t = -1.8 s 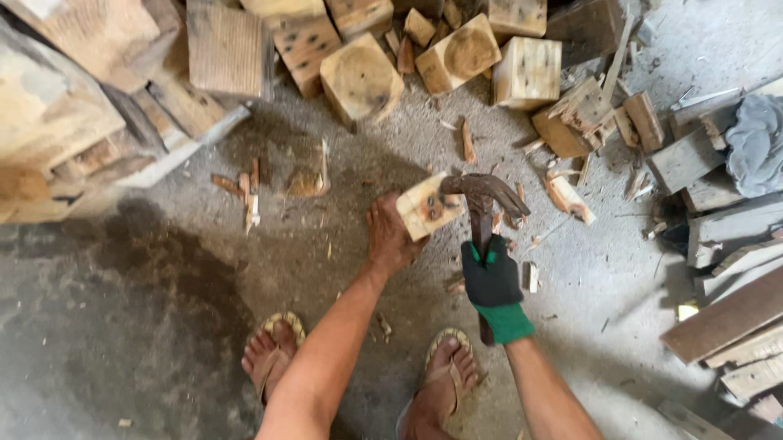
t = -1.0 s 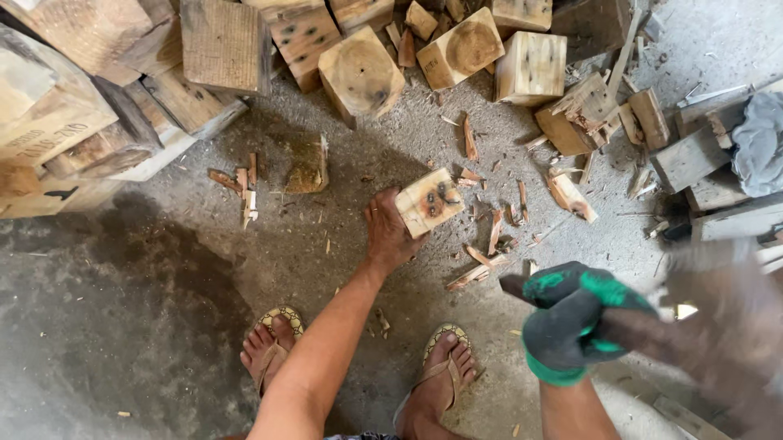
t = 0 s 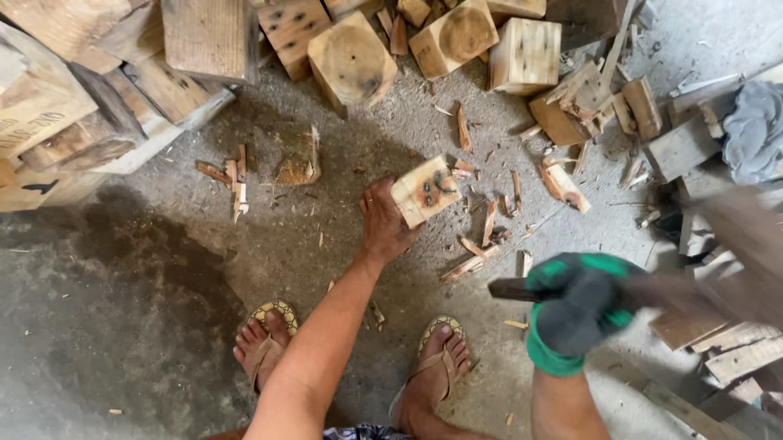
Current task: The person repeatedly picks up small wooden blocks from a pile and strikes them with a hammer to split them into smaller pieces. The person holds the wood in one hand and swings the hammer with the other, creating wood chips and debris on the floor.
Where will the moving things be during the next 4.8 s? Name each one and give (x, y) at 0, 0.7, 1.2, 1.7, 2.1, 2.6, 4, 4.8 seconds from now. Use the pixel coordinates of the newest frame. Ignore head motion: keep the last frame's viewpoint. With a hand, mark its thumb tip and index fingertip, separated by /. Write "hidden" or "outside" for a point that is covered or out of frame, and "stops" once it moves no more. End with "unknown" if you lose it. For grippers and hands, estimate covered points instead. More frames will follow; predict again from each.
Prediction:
left hand: (422, 224)/(394, 178) (427, 221)/(400, 173) (413, 212)/(399, 176) (312, 283)/(331, 227) (291, 137)/(280, 39) (299, 142)/(286, 76) (296, 138)/(273, 80) (283, 143)/(274, 79)
right hand: (560, 277)/(557, 269) (463, 256)/(476, 259) (513, 273)/(510, 279) (443, 287)/(447, 294) (456, 256)/(462, 261) (416, 202)/(430, 197) (383, 136)/(394, 122) (389, 147)/(401, 138)

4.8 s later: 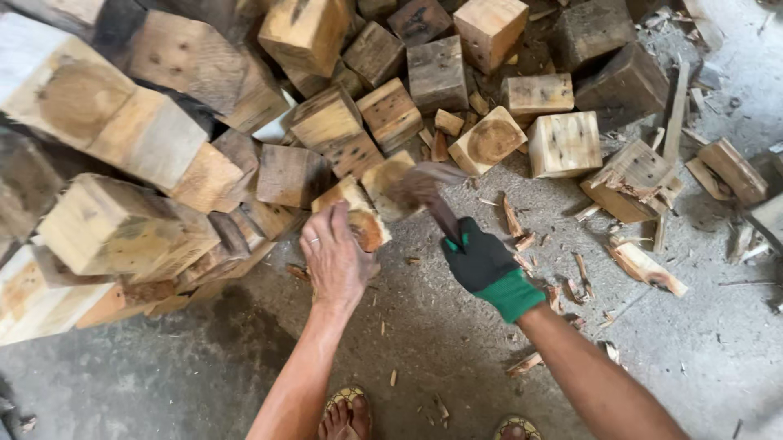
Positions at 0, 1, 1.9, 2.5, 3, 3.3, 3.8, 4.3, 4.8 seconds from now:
left hand: (354, 246)/(343, 201) (415, 208)/(347, 168) (438, 210)/(376, 174) (441, 208)/(380, 172) (443, 206)/(380, 170) (443, 203)/(380, 170) (447, 207)/(385, 168) (447, 211)/(389, 171) (447, 207)/(390, 176)
right hand: (444, 241)/(457, 230) (491, 284)/(500, 288) (492, 204)/(503, 208) (473, 202)/(510, 185) (482, 200)/(520, 184) (496, 211)/(523, 208) (485, 188)/(511, 197) (502, 161)/(533, 183) (620, 157)/(638, 124)

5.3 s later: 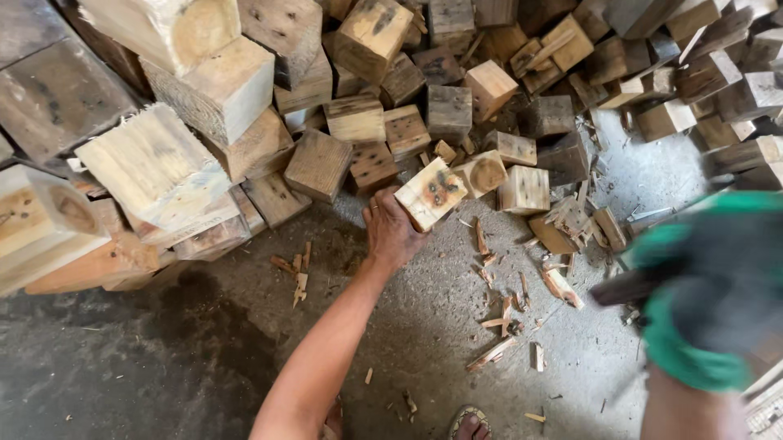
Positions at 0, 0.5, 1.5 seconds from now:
left hand: (431, 238)/(396, 190) (436, 238)/(405, 188) (408, 320)/(395, 271)
right hand: (683, 235)/(675, 237) (567, 244)/(566, 253) (562, 379)/(565, 369)

